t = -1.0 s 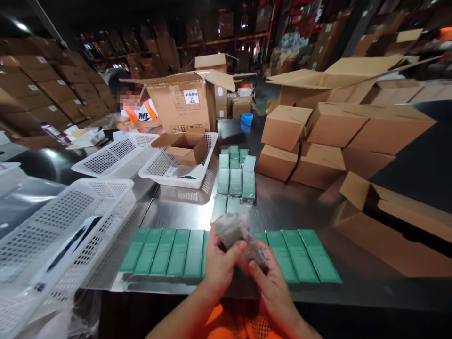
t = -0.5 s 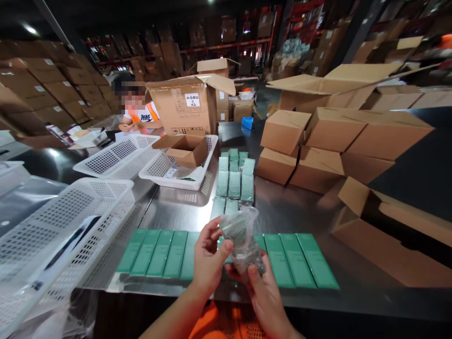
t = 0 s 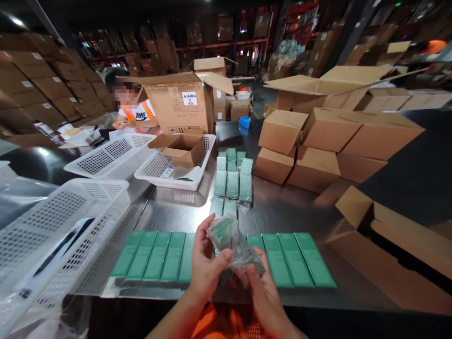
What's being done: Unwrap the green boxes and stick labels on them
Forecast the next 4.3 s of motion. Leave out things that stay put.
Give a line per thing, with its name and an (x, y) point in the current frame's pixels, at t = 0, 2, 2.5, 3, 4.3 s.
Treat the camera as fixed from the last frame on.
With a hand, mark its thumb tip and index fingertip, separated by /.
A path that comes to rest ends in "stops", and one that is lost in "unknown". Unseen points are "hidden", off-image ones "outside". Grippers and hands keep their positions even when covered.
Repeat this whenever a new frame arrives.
green box: (233, 245) hidden hidden (175, 245) (205, 246)
small open cardboard box: (391, 252) (190, 105) (185, 132) stops
clear plastic wrapper: (236, 246) hidden hidden (177, 244) (204, 251)
right hand: (251, 260)/(245, 252) (193, 119)/(192, 107) (194, 175)/(190, 162) (204, 245)/(196, 221) (219, 246)/(209, 245)

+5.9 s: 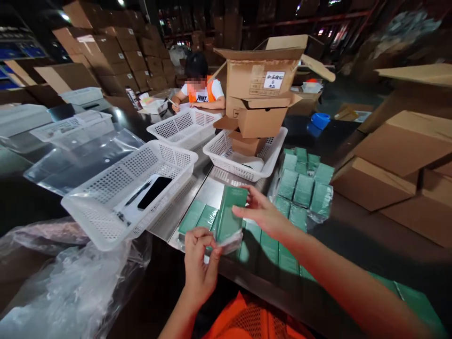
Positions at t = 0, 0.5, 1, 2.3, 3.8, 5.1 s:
green box: (231, 215) (210, 188) (207, 190) stops
green box: (280, 207) (280, 207) (280, 214) (284, 255) (308, 250) (313, 257)
clear plastic wrapper: (226, 245) (193, 290) hidden hidden hidden hidden
clear plastic wrapper: (280, 207) (280, 207) (280, 216) (290, 267) (312, 251) (317, 258)
left hand: (215, 247)/(216, 250) (182, 275)/(191, 270) unknown
right hand: (232, 205)/(236, 190) (207, 187)/(215, 178) (294, 213)/(274, 198) (280, 277)/(276, 245) (323, 257)/(316, 245) (337, 282)/(314, 276)

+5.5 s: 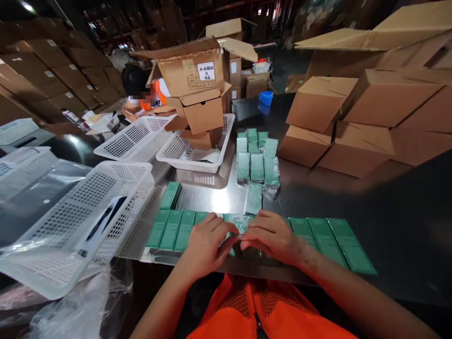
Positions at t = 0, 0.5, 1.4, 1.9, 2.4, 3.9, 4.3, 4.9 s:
green box: (239, 227) (242, 236) (247, 233) (237, 239) (232, 243) (182, 190) (182, 197) (182, 197)
green box: (254, 199) (254, 199) (254, 199) (254, 199) (254, 199) (254, 199) (252, 201) (242, 218)
clear plastic wrapper: (239, 227) (243, 236) (246, 233) (238, 241) (234, 249) (151, 281) hidden hidden
clear plastic wrapper: (254, 199) (254, 199) (254, 199) (254, 199) (254, 199) hidden (255, 203) (233, 229)
left hand: (236, 237)/(237, 236) (239, 239)/(246, 233) (234, 236)/(237, 247) (226, 246)/(230, 246) (221, 254)/(224, 258) (182, 281)/(184, 260) unknown
right hand: (243, 244)/(243, 239) (247, 253)/(247, 246) (261, 247)/(266, 241) (247, 245)/(253, 249) (250, 252)/(249, 258) (179, 178)/(183, 181) (264, 194)/(242, 191) (255, 233)/(244, 233)

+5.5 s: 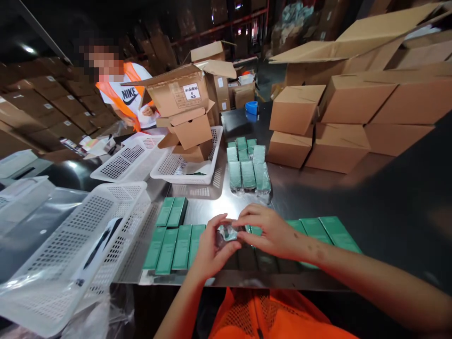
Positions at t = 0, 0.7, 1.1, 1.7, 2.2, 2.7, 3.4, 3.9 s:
green box: (230, 233) (227, 244) (231, 248) (232, 236) (230, 234) (247, 232) (288, 275) (298, 237)
clear plastic wrapper: hidden hidden hidden (222, 258) (221, 255) (218, 284) (242, 293) hidden
clear plastic wrapper: (230, 233) (225, 246) (230, 252) (230, 237) (230, 234) (248, 232) (292, 277) (298, 234)
left hand: (235, 240)/(226, 215) (226, 229)/(228, 238) (222, 239)/(228, 243) (218, 224)/(217, 238) (214, 227)/(215, 221) (239, 251)/(231, 228) (237, 248)/(239, 245) unknown
right hand: (238, 230)/(232, 229) (234, 232)/(230, 236) (239, 229)/(242, 236) (236, 232)/(231, 236) (233, 233)/(230, 234) (273, 202)/(265, 208) (273, 278)/(272, 255) (289, 246)/(287, 237)

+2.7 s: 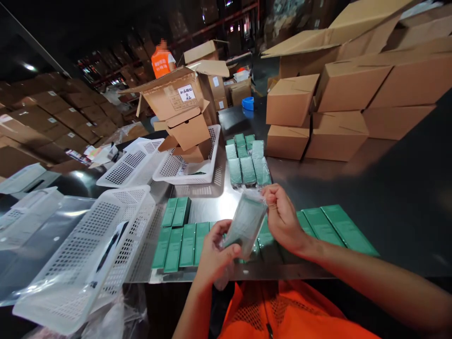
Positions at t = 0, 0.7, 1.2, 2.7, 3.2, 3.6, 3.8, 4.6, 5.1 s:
green box: (245, 223) (275, 255) (287, 226) (277, 250) (266, 262) (259, 260) (257, 259) (243, 237) (232, 241)
clear plastic wrapper: (222, 276) (245, 283) hidden hidden hidden hidden hidden hidden hidden
clear plastic wrapper: (245, 223) (275, 255) (284, 223) (270, 250) (265, 263) (257, 261) (255, 260) (249, 245) (233, 270)
left hand: (241, 244)/(233, 223) (238, 241)/(241, 238) unknown
right hand: (270, 193)/(263, 201) (276, 268)/(275, 246) (291, 236)/(289, 229) (293, 253)/(281, 245) (283, 261)/(268, 255) (268, 255)/(251, 252) (266, 257)/(254, 253) (264, 248)/(259, 237) (230, 243)/(228, 225)

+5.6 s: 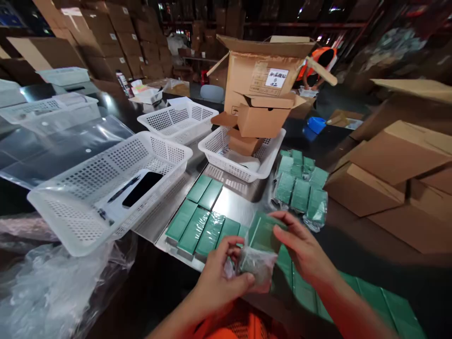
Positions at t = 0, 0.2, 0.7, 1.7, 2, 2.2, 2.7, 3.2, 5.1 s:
green box: (262, 245) (247, 217) (229, 207) (246, 195) (232, 193) (225, 200) (223, 199) (221, 203) (246, 206)
clear plastic wrapper: (256, 267) (238, 239) (226, 226) (215, 262) (198, 292) (180, 298) (183, 282) (187, 284) (247, 311)
left hand: (251, 276)/(244, 242) (239, 259)/(240, 256) (200, 266)/(209, 281) (211, 289)/(217, 298) (192, 272)/(187, 294) (185, 252)/(184, 264) (190, 248)/(171, 243) (194, 251)/(158, 236) (254, 279)/(244, 283)
right hand: (271, 224)/(266, 221) (259, 202)/(258, 199) (238, 191)/(241, 192) (252, 178)/(254, 180) (238, 181)/(241, 182) (229, 191)/(233, 187) (224, 192)/(230, 180) (203, 184)/(205, 170) (280, 189)/(288, 175)

